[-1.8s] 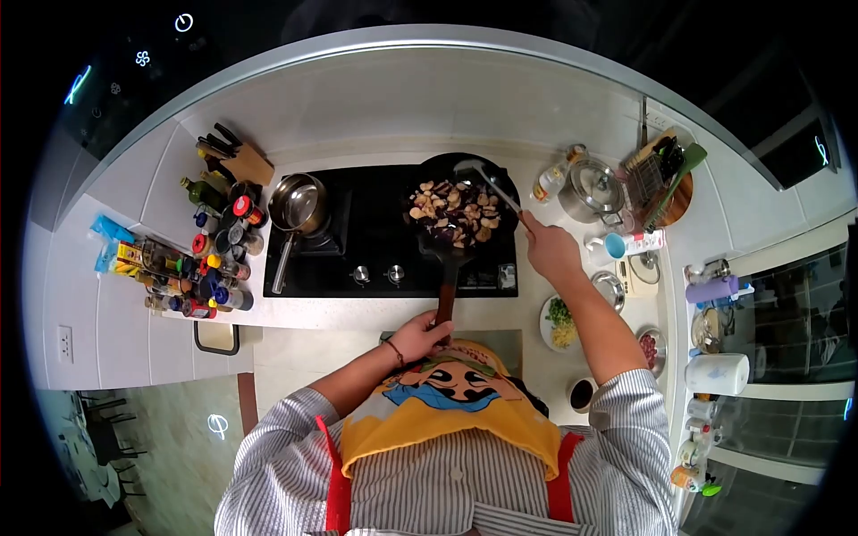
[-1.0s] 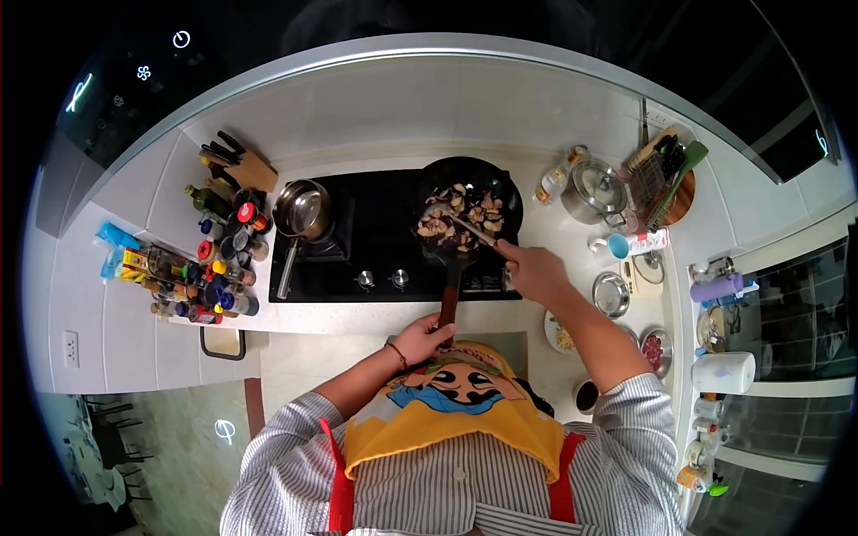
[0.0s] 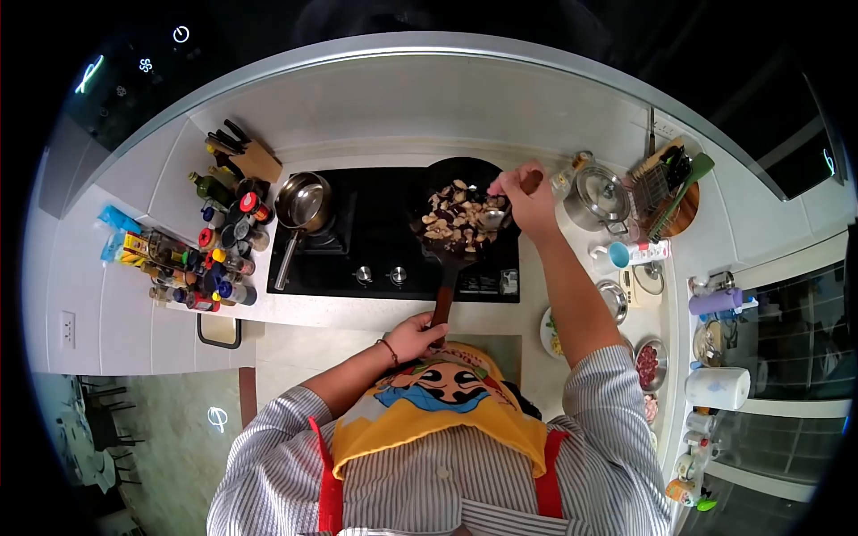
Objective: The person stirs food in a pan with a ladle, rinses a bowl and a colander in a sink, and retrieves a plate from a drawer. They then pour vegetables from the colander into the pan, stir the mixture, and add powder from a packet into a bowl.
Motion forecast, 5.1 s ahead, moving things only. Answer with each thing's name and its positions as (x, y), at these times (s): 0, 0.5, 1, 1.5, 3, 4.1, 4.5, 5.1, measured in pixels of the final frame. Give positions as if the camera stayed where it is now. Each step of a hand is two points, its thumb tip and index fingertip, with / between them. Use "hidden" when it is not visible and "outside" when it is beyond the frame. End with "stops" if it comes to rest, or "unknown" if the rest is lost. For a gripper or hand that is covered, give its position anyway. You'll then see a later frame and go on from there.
metal ladle with wooden handle: (505, 205) (489, 197) (494, 227) (515, 211) (478, 193) (508, 214) (508, 202) (501, 192)
right hand: (506, 172)/(516, 180) (508, 167)/(507, 186) (511, 209)/(513, 222) (536, 185)/(534, 202) (495, 169)/(499, 182) (524, 183)/(529, 199) (528, 175)/(531, 192) (510, 161)/(513, 177)

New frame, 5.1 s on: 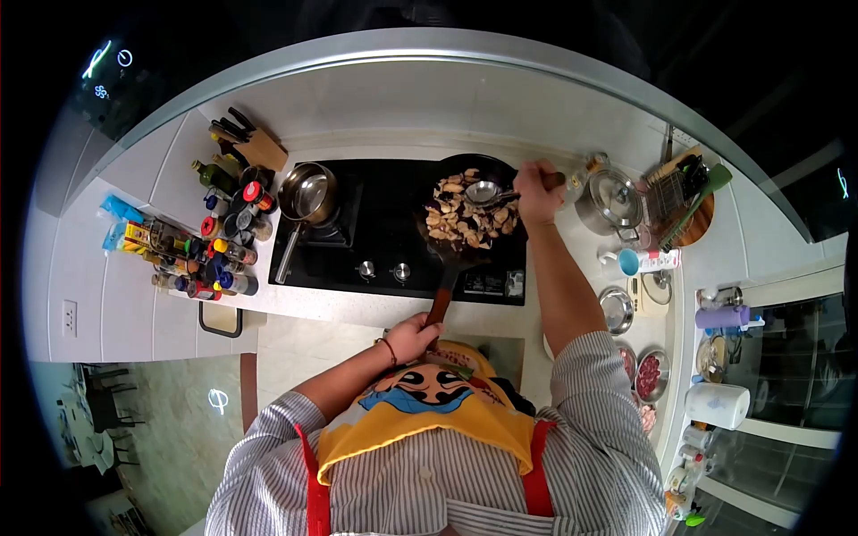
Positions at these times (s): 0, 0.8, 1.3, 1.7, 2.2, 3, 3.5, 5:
black wok with wooden handle: (472, 208) (463, 209) (457, 208) (456, 213) (455, 215) (457, 214) stops
metal ladle with wooden handle: (511, 196) (498, 221) (496, 250) (484, 209) (495, 247) (502, 242) stops
right hand: (522, 164)/(524, 180) (523, 207)/(532, 211) (539, 299)/(527, 276) (512, 250)/(510, 229) (543, 279)/(531, 264) stops

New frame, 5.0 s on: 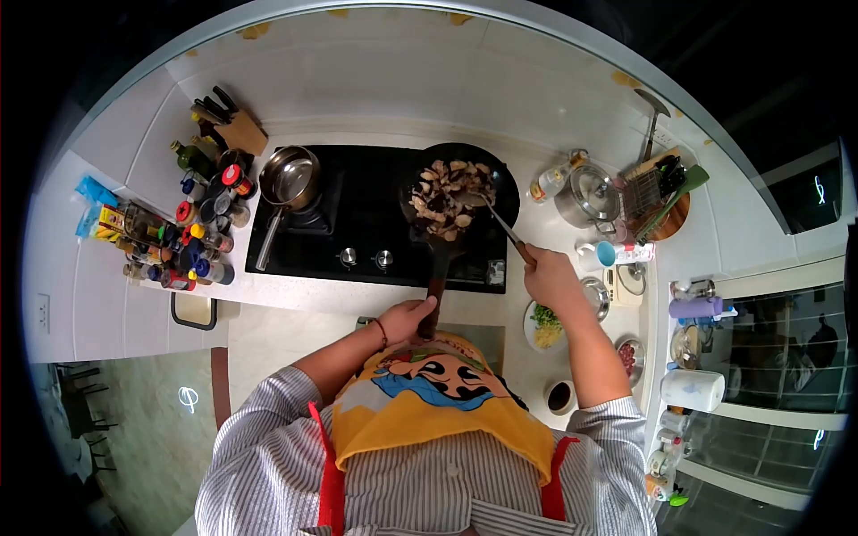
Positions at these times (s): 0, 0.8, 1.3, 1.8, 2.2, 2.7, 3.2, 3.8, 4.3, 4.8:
metal ladle with wooden handle: (501, 224) (497, 232) (515, 203) (487, 222) (493, 221) (508, 237) (503, 194) (515, 243) (509, 202) (464, 203)
left hand: (432, 300)/(430, 316) (391, 260)/(384, 256) (398, 343)/(399, 330) (443, 301)/(447, 304) stops
right hand: (534, 268)/(526, 252) (531, 274)/(527, 257) (542, 254)/(541, 234) (526, 266)/(520, 244) (521, 268)/(514, 250) (557, 283)/(545, 261) (527, 236)/(526, 223) (556, 277)/(545, 259) (532, 247)/(531, 235) (496, 245)/(498, 229)

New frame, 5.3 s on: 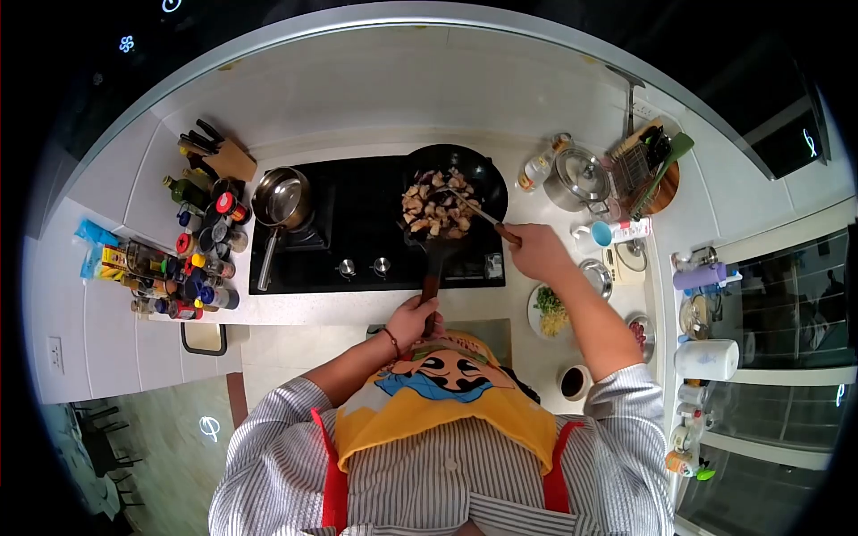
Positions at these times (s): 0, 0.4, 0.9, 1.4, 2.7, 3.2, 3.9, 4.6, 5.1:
metal ladle with wooden handle: (479, 212) (494, 205) (502, 226) (490, 218) (488, 216) (472, 217) (507, 214) (488, 206) (473, 226)
right hand: (517, 242)/(508, 228) (523, 242)/(519, 231) (548, 249)/(538, 240) (532, 242)/(521, 228) (528, 247)/(520, 230) (507, 245)/(502, 230) (548, 247)/(537, 234) (514, 242)/(512, 227) (498, 269)/(495, 250)

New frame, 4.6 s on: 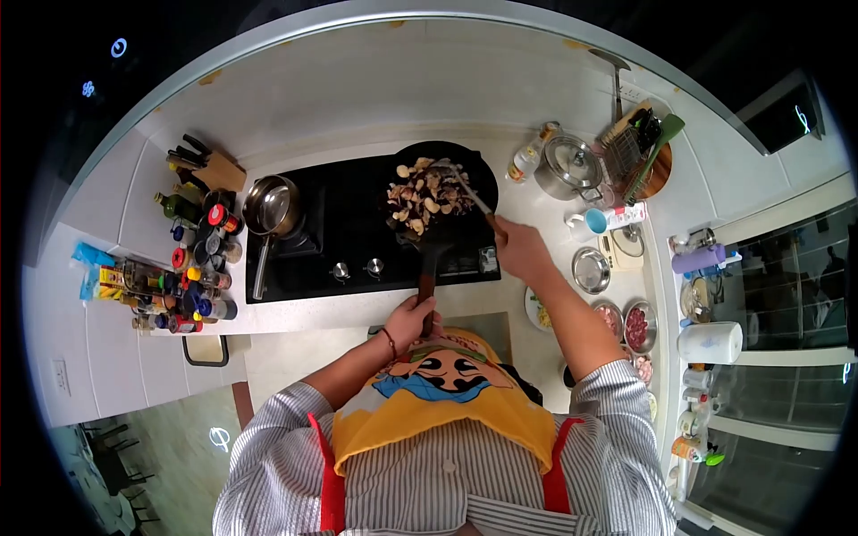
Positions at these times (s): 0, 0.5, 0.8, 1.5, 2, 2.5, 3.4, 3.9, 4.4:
metal ladle with wooden handle: (476, 200) (462, 221) (473, 227) (471, 225) (493, 230) (467, 235) (470, 233) (471, 240) (471, 240)
left hand: (432, 297)/(435, 306) (436, 300)/(438, 304) (438, 298)/(441, 301) (444, 301)/(445, 309) (434, 293)/(436, 305) (441, 301)/(443, 309) (441, 299)/(445, 306) (407, 347)/(419, 342) (364, 301)/(357, 292)
right hand: (503, 235)/(500, 220) (489, 263)/(485, 244) (521, 283)/(513, 256) (496, 270)/(495, 265) (516, 284)/(515, 282) (493, 269)/(485, 252) (491, 302)/(507, 260) (531, 367)/(563, 326) (480, 501)/(479, 496)

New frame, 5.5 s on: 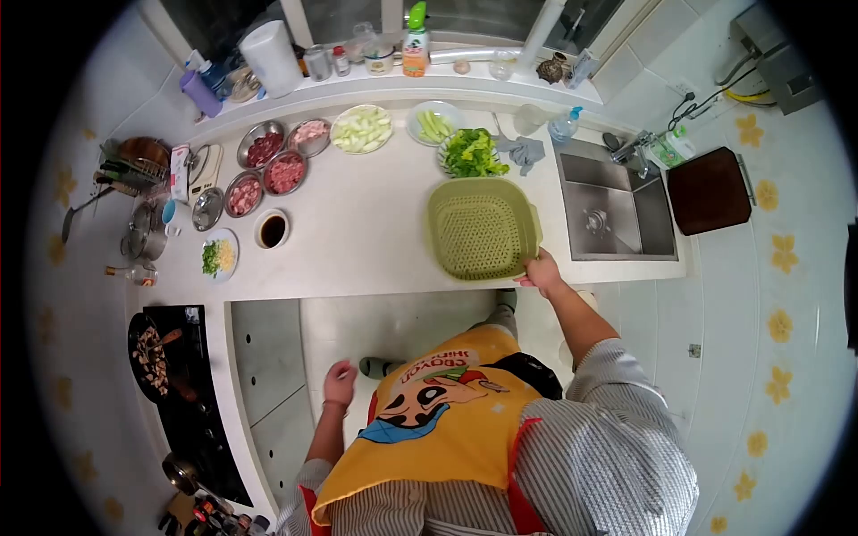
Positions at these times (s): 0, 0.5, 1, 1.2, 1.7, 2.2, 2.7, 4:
green plastic colander: (483, 228) (616, 205) (638, 186) (642, 184) (634, 188) (639, 182) (641, 173) (633, 167)
left hand: (353, 368)/(347, 361) (583, 225)/(567, 210) (607, 198)/(597, 189) (609, 201)/(602, 202) (605, 201)/(591, 190) (606, 204)/(597, 199) (593, 209)/(588, 215) (602, 205)/(587, 206)
right hand: (523, 256)/(522, 252) (660, 170)/(651, 175) (660, 160)/(657, 164) (624, 197)/(624, 200) (614, 219)/(613, 222) (616, 202)/(617, 208) (645, 192)/(641, 195) (629, 205)/(635, 201)

